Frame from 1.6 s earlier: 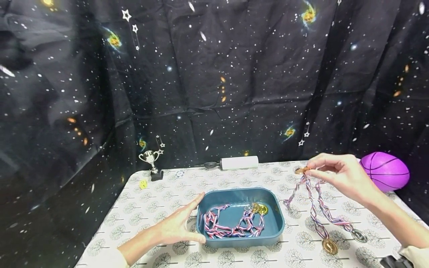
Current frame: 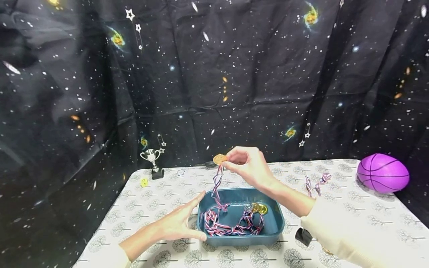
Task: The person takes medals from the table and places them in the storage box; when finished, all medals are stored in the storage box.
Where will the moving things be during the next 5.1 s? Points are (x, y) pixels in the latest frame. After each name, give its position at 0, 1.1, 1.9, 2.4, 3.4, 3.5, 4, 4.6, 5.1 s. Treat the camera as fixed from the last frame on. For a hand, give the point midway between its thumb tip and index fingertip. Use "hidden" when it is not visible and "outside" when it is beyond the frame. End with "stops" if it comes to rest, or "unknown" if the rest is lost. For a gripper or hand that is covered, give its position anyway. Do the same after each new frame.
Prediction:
bronze medal with striped ribbon: (220, 159) (242, 210) (243, 205) (245, 208) stops
right hand: (221, 163) (241, 207) (244, 202) (245, 198) (281, 173) (286, 174) (312, 202) (320, 231) (320, 237)

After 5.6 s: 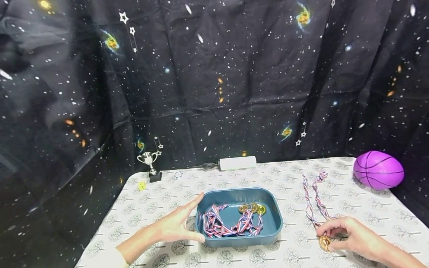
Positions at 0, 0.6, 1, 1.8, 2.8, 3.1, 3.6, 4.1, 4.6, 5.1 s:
bronze medal with striped ribbon: (326, 243) (327, 244) (326, 233) (305, 197) (275, 155) (259, 150) (231, 145) (215, 147) (210, 146) (207, 150)
right hand: (317, 237) (318, 236) (320, 226) (304, 194) (274, 154) (260, 148) (234, 146) (218, 148) (212, 147) (210, 152)

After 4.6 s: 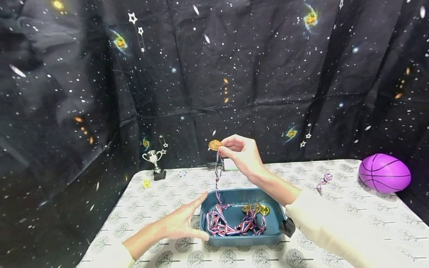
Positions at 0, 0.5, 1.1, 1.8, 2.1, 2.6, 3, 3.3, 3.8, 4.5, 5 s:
bronze medal with striped ribbon: (215, 145) (213, 150) (221, 189) (243, 213) (247, 212) (248, 209) (244, 208) (242, 209) stops
right hand: (217, 147) (215, 152) (223, 189) (243, 210) (248, 208) (248, 205) (245, 203) (242, 204) (240, 203) (242, 210) (241, 209)

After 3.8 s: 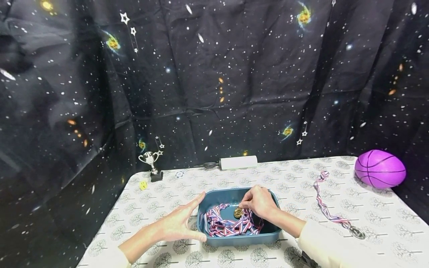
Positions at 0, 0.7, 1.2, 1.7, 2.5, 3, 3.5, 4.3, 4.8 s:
right hand: (237, 203) (239, 209) (239, 208) (242, 198) (301, 179) (339, 204) (349, 222) (348, 229) (349, 226)

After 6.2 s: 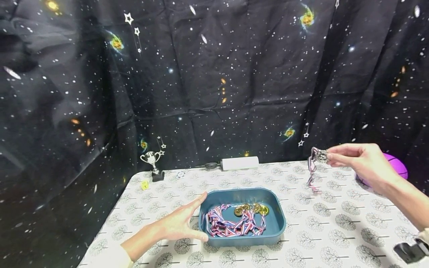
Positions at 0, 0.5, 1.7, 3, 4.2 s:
silver medal with striped ribbon: (322, 156) (292, 137) (221, 155) (232, 214) (245, 204)
right hand: (322, 154) (291, 135) (222, 151) (230, 209) (241, 200)

